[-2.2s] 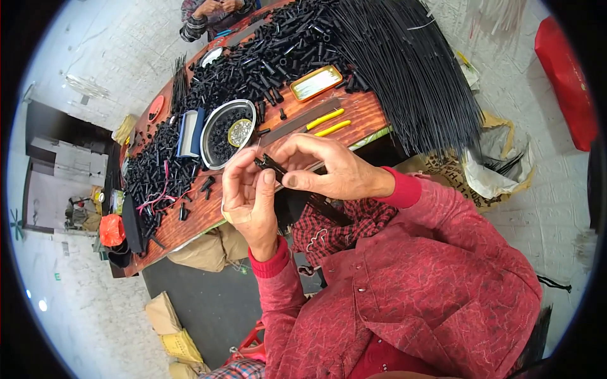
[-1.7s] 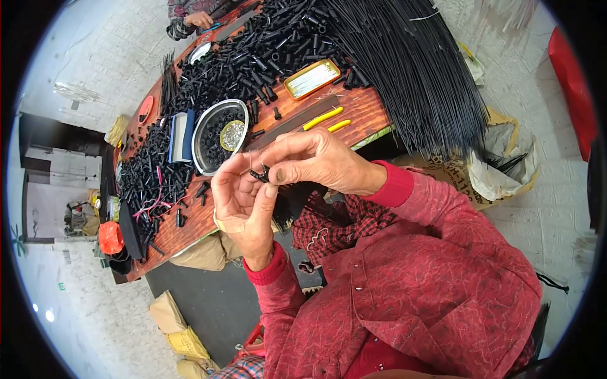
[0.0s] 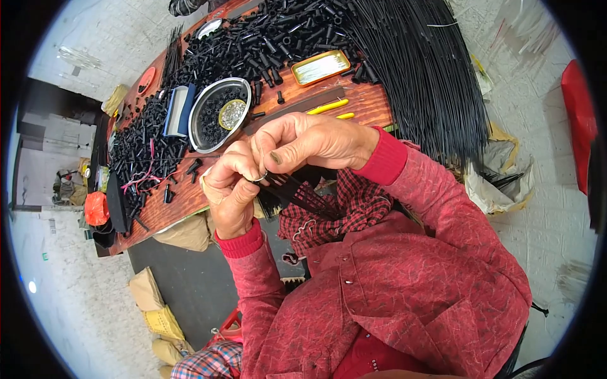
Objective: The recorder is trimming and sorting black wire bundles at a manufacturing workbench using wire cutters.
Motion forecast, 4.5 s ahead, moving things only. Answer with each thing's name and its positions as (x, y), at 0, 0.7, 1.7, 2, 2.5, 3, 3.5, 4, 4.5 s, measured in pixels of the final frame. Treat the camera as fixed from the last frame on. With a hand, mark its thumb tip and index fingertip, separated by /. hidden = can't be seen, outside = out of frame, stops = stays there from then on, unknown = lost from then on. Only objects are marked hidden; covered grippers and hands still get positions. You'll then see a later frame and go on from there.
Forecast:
left hand: (257, 187)/(255, 176) (253, 196)/(253, 186) (260, 204)/(256, 192) (257, 201)/(255, 189) (256, 202)/(244, 192) (252, 198)/(243, 188) (245, 187)/(244, 179) (253, 173)/(241, 158) (256, 159)/(238, 148)
right hand: (270, 161)/(278, 171) (268, 171)/(269, 176) (265, 176)/(271, 185) (268, 173)/(276, 182) (263, 171)/(265, 182) (269, 195)/(267, 187) (266, 189)/(263, 180) (265, 171)/(265, 162) (265, 164)/(269, 153)

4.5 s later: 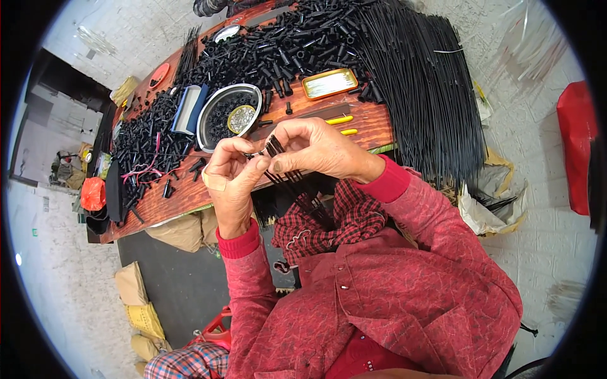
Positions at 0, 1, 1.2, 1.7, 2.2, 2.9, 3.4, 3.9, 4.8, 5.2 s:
bundle of black ribs threaded on a wire: (301, 189) (294, 188) (298, 187) (291, 203) (285, 192) (288, 171) (290, 174) (293, 171) (287, 169) (272, 178)
small round black plastic cap: hidden hidden hidden hidden hidden hidden hidden hidden (219, 125) (224, 143)
left hand: (264, 159)/(248, 147) (265, 166)/(256, 159) (263, 169)/(255, 160) (262, 184)/(252, 178) (257, 187)/(245, 182) (270, 176)/(256, 158) (228, 108)/(225, 106) (227, 114)/(229, 107) (216, 127)/(217, 117) (213, 148)/(228, 129)
right hand: (272, 165)/(276, 156) (270, 173)/(269, 167) (270, 179)/(272, 170) (268, 194)/(263, 186) (263, 200)/(255, 188) (276, 177)/(270, 172) (278, 169)/(272, 164) (279, 170)/(272, 165) (273, 154)/(264, 154) (255, 164)/(252, 164)

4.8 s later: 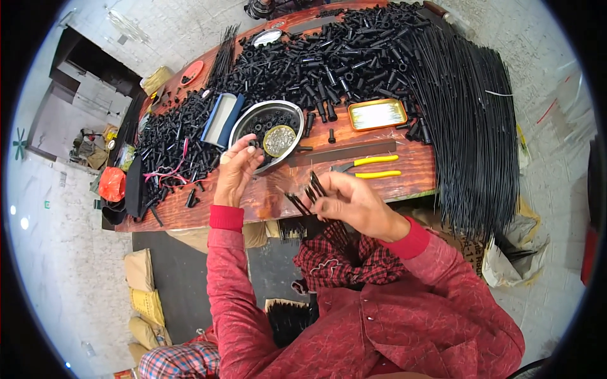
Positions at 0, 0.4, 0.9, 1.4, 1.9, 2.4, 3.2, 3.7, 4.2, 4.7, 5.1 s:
bundle of black ribs threaded on a wire: (330, 220) (313, 228) (309, 236) (314, 243) (315, 240) (315, 242) (316, 243) (322, 245) (325, 238) stops
small round black plastic cap: (254, 144) (262, 178) (269, 193) (272, 202) (271, 199) (269, 202) (272, 207) (276, 202) (281, 190) (281, 186) (284, 196)
left hand: (251, 146)/(253, 134) (250, 184)/(267, 162) (259, 199)/(276, 178) (260, 203)/(275, 187) (257, 193)/(272, 182) (256, 193)/(270, 186) (257, 199)/(269, 189) (276, 220)/(273, 183) (282, 207)/(277, 172) (285, 203)/(277, 171) (281, 209)/(278, 180)
right hand: (318, 205)/(307, 197) (298, 214)/(292, 208) (292, 221)/(287, 213) (291, 227)/(288, 218) (291, 221)/(287, 213) (291, 224)/(286, 216) (295, 229)/(281, 220) (300, 223)/(289, 217) (301, 209)/(293, 203) (301, 205)/(296, 200) (303, 212)/(296, 207)

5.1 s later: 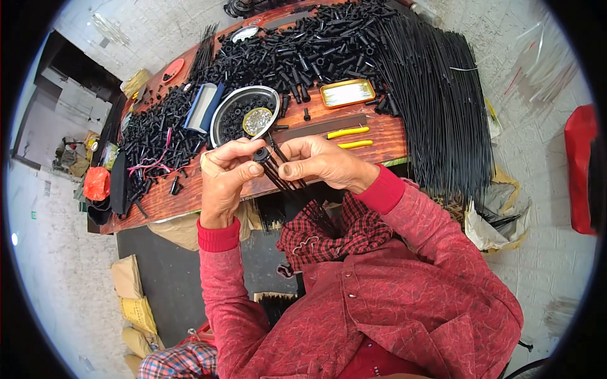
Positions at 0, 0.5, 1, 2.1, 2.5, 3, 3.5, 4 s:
bundle of black ribs threaded on a wire: (302, 191) (302, 200) (304, 192) (289, 197) (290, 197) (286, 199) (289, 205) (291, 204)
small round black plastic cap: (262, 155) (264, 168) (258, 146) (242, 158) (241, 155) (236, 159) (238, 168) (237, 165)
left hand: (260, 167)/(256, 142) (260, 178)/(258, 156) (255, 157)/(247, 136) (249, 167)/(240, 144) (248, 162)/(240, 138) (247, 162)/(235, 139) (247, 173)/(238, 145) (250, 171)/(238, 143)
right hand: (280, 168)/(274, 167) (283, 180)/(278, 180) (275, 165)/(274, 165) (262, 170)/(268, 174) (259, 168)/(266, 171) (253, 174)/(268, 176) (256, 188)/(279, 189) (256, 186)/(280, 190)

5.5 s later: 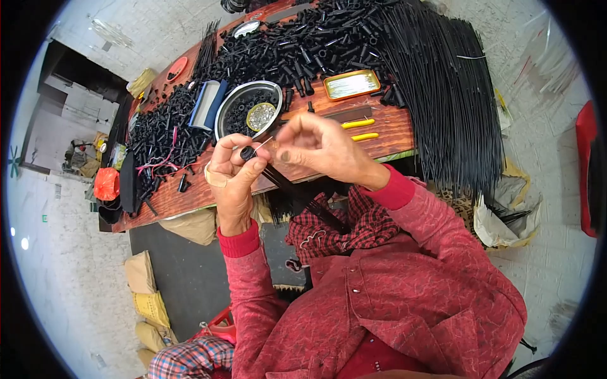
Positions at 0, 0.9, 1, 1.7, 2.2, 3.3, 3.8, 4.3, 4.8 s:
bundle of black ribs threaded on a wire: (299, 194) (350, 195) (351, 193) (323, 182) (315, 193) (303, 198) (304, 203) (305, 199) (307, 198)
small round black plastic cap: (248, 153) hidden hidden (287, 144) (265, 153) (258, 151) (262, 151) (269, 149) (271, 147)
yellow-handled wire cutters: (349, 131) (349, 131) (349, 131) (349, 131) (349, 131) (343, 138) (334, 148) (338, 138) (338, 133)
left hand: (263, 161)/(247, 139) (332, 120)/(309, 98) (327, 121)/(305, 98) (301, 149)/(292, 123) (270, 159)/(282, 143) (259, 159)/(275, 140) (269, 153)/(281, 126) (278, 150)/(284, 125) (279, 149)/(290, 126)
right hand: (278, 161)/(282, 149) (311, 137)/(317, 129) (315, 134)/(321, 127) (309, 137)/(328, 135) (283, 149)/(296, 157) (350, 146)/(358, 139) (344, 171)/(351, 163) (353, 152)/(353, 138) (349, 143)/(351, 123)

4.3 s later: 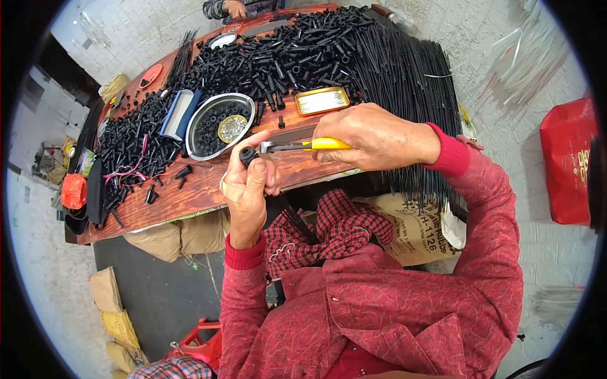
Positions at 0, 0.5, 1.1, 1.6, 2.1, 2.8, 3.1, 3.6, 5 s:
bundle of black ribs threaded on a wire: (283, 206) (284, 204) (284, 207) (282, 208) (285, 210) (285, 210) (282, 209) (277, 210) (253, 222)
small round black plastic cap: (248, 155) (250, 154) (252, 155) (251, 155) (254, 154) (251, 158) (246, 160) (237, 163) (226, 160)
yellow-handled wire cutters: (316, 146) (315, 142) (321, 162) (317, 157) (319, 157) (318, 158) (311, 163) (296, 172) (307, 208)
left hand: (258, 156)/(262, 133) (259, 155)/(268, 135) (259, 159)/(270, 135) (253, 160)/(263, 133) (260, 161)/(269, 133) (254, 165)/(265, 134) (245, 169)/(261, 140) (232, 174)/(253, 145) (211, 167)/(240, 137)
right hand: (329, 160)/(328, 147) (325, 152)/(328, 133) (337, 153)/(349, 190) (333, 152)/(346, 168) (332, 165)/(334, 171) (330, 169)/(325, 178) (322, 173)/(317, 186) (309, 177)/(303, 196) (312, 222)/(316, 225)

